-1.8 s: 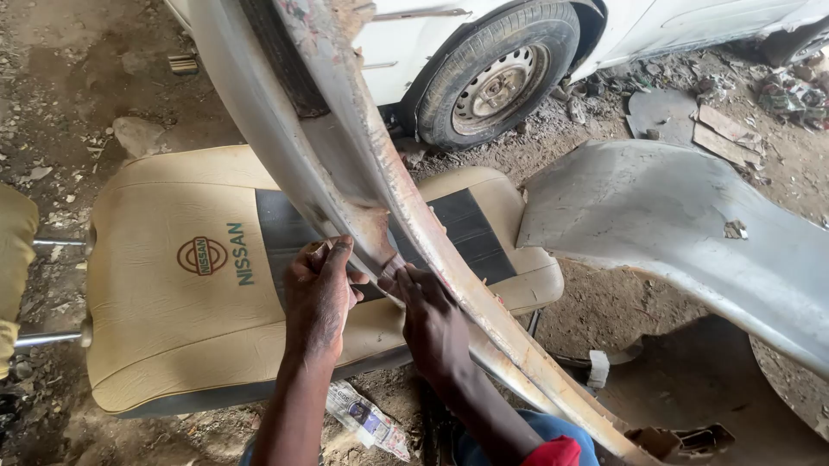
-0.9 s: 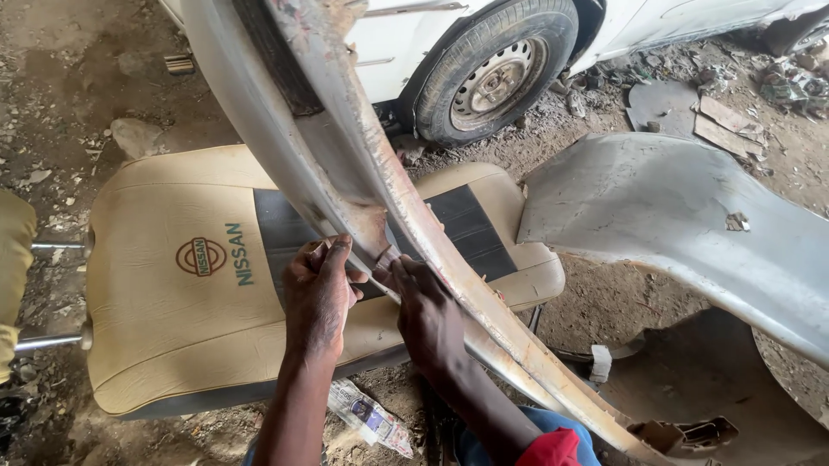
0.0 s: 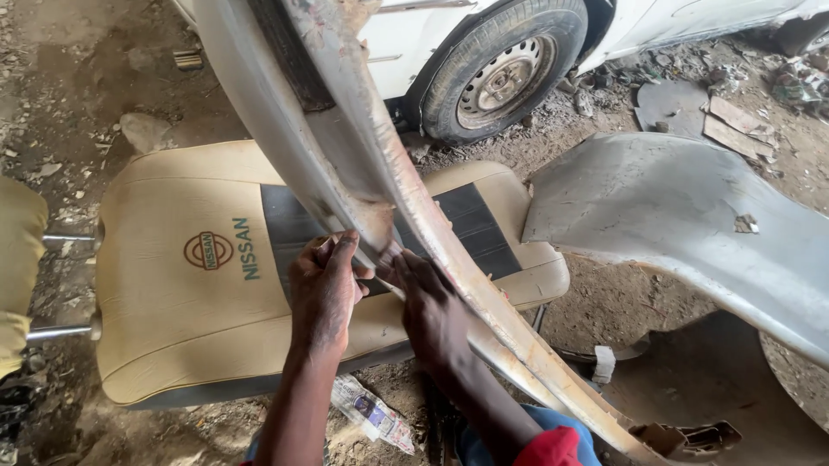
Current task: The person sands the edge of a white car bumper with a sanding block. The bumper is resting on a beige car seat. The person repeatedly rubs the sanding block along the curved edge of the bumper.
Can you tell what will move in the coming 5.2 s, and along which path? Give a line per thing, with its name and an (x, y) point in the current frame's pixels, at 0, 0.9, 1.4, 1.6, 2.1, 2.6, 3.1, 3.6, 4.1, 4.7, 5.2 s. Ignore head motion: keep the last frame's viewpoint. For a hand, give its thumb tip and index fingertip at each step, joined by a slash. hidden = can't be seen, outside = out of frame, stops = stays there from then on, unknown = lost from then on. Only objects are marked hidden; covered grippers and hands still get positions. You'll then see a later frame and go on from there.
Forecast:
small folded sandpaper piece: (390, 256) (390, 260) (393, 262) (396, 264) (398, 271) (397, 270) (394, 265) (387, 258) (390, 261) (405, 274) (415, 283)
right hand: (413, 285)/(393, 261) (415, 285)/(395, 263) (418, 289)/(398, 266) (419, 295)/(401, 272) (418, 299)/(408, 270) (422, 292)/(406, 270) (414, 292)/(401, 271) (410, 283)/(394, 262) (415, 287)/(397, 267) (434, 306)/(409, 275) (445, 315)/(422, 282)

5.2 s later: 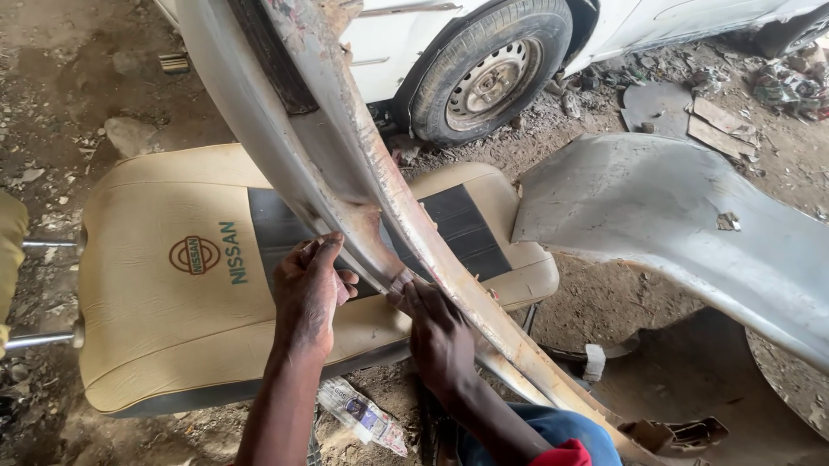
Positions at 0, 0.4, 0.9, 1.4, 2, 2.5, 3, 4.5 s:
small folded sandpaper piece: (400, 283) (406, 288) (407, 290) (403, 287) (417, 341) (417, 300) (409, 301) (398, 277)
right hand: (431, 316)/(408, 283) (433, 320)/(412, 289) (431, 318)/(412, 290) (435, 319)/(409, 287) (443, 382)/(421, 333) (443, 343)/(436, 316) (418, 309)/(394, 282) (427, 305)/(406, 276)

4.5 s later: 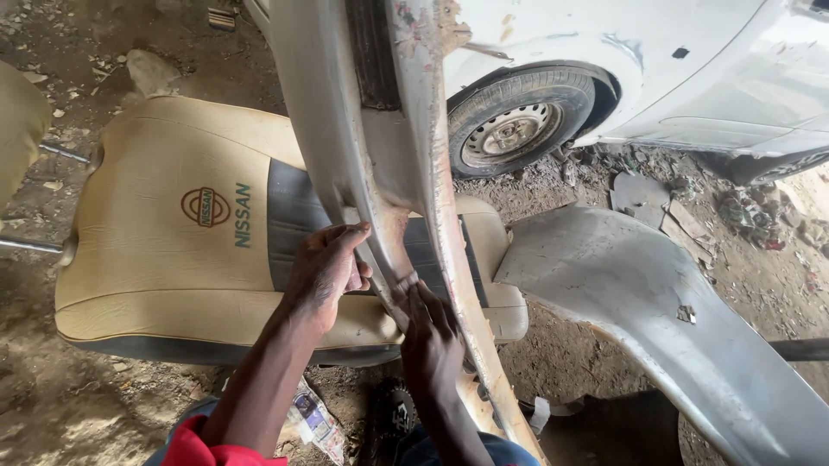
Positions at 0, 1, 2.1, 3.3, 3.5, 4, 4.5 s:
right hand: (424, 318)/(414, 286) (416, 311)/(412, 288) (420, 317)/(410, 284) (426, 338)/(413, 316) (413, 323)/(404, 296) (421, 332)/(439, 309) (424, 337)/(438, 311)

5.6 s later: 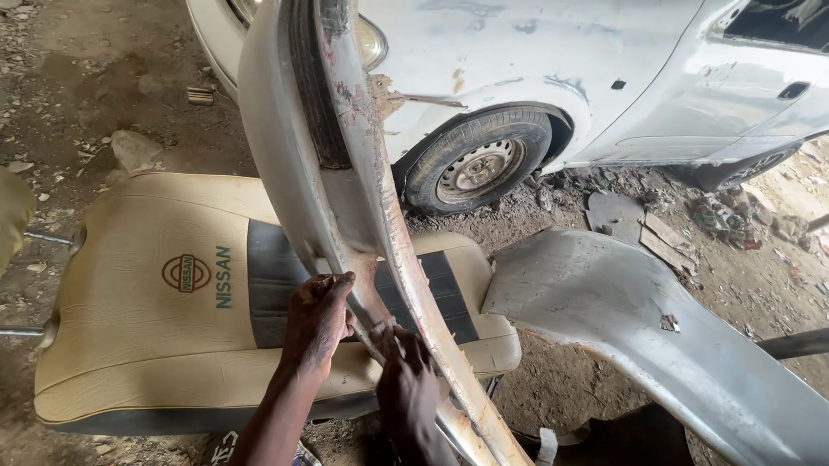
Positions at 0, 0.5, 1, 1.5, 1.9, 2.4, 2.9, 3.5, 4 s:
right hand: (405, 367)/(418, 337) (403, 361)/(403, 335) (403, 368)/(414, 336) (402, 358)/(408, 336) (396, 365)/(405, 340) (398, 367)/(385, 336) (415, 349)/(410, 343) (405, 358)/(397, 330) (403, 355)/(401, 323)

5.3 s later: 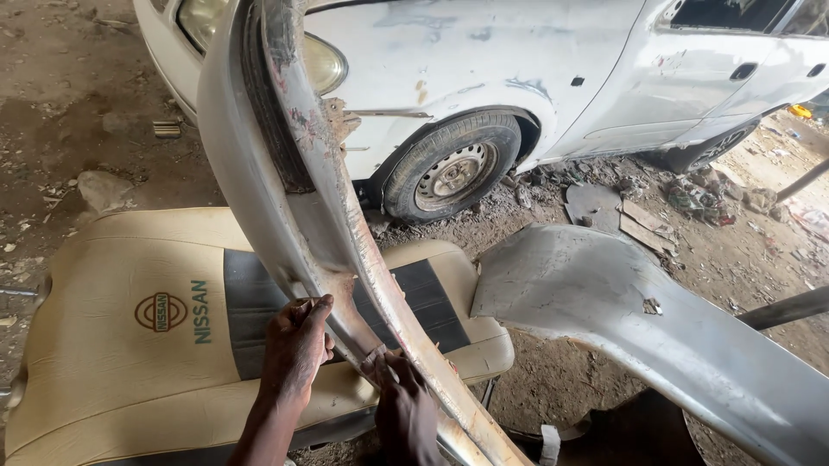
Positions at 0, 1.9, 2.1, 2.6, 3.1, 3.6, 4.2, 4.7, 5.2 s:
small folded sandpaper piece: (373, 359) (366, 327) (346, 332) (374, 346) (370, 354) (363, 364) (380, 358) (376, 365) (386, 366)
rolled sandpaper tube: hidden hidden hidden hidden (381, 402) (402, 415) (431, 433) (483, 340) (473, 344)
worn white car bumper with grille slot: (350, 281) (345, 271) (303, 256) (329, 277) (335, 291) (351, 314) (349, 300) (351, 297) (362, 305)
left hand: (328, 299)/(329, 315) (365, 349)/(363, 348) (339, 360)/(334, 351) (371, 375)/(367, 368) (377, 377)/(378, 381) (367, 372)/(368, 375) (389, 384)/(382, 397) (383, 381)/(379, 386) (395, 376)/(378, 379)
right hand: (402, 377)/(399, 370) (293, 408)/(286, 387) (352, 375)/(348, 345) (377, 381)/(378, 345) (371, 412)/(385, 376) (368, 430)/(363, 393) (410, 459)/(414, 444) (462, 337)/(461, 344) (456, 339)/(457, 349)

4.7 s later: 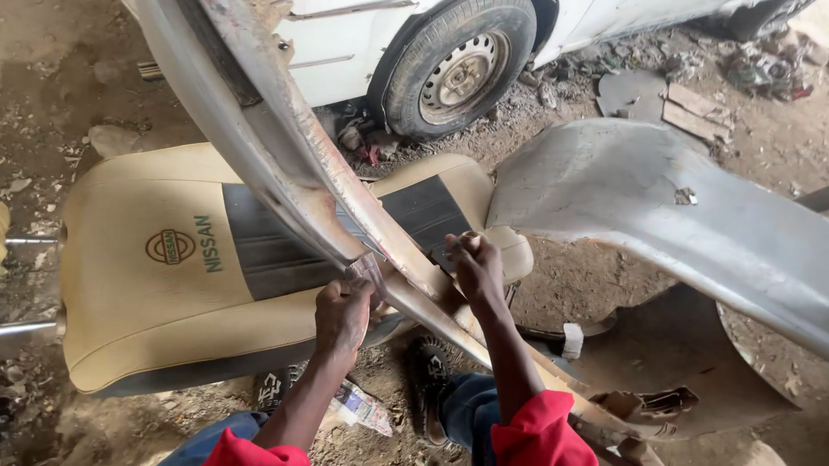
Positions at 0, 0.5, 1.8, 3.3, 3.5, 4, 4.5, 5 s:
small folded sandpaper piece: (365, 274) (371, 273) (363, 249) (359, 250) (352, 245) (362, 249) (384, 264) (374, 254)
left hand: (372, 288)/(371, 293) (379, 281)/(367, 286) (371, 264)/(359, 266) (362, 268)/(360, 268) (356, 265)/(347, 265) (364, 264)/(359, 263) (378, 270)/(374, 277) (373, 270)/(366, 270)

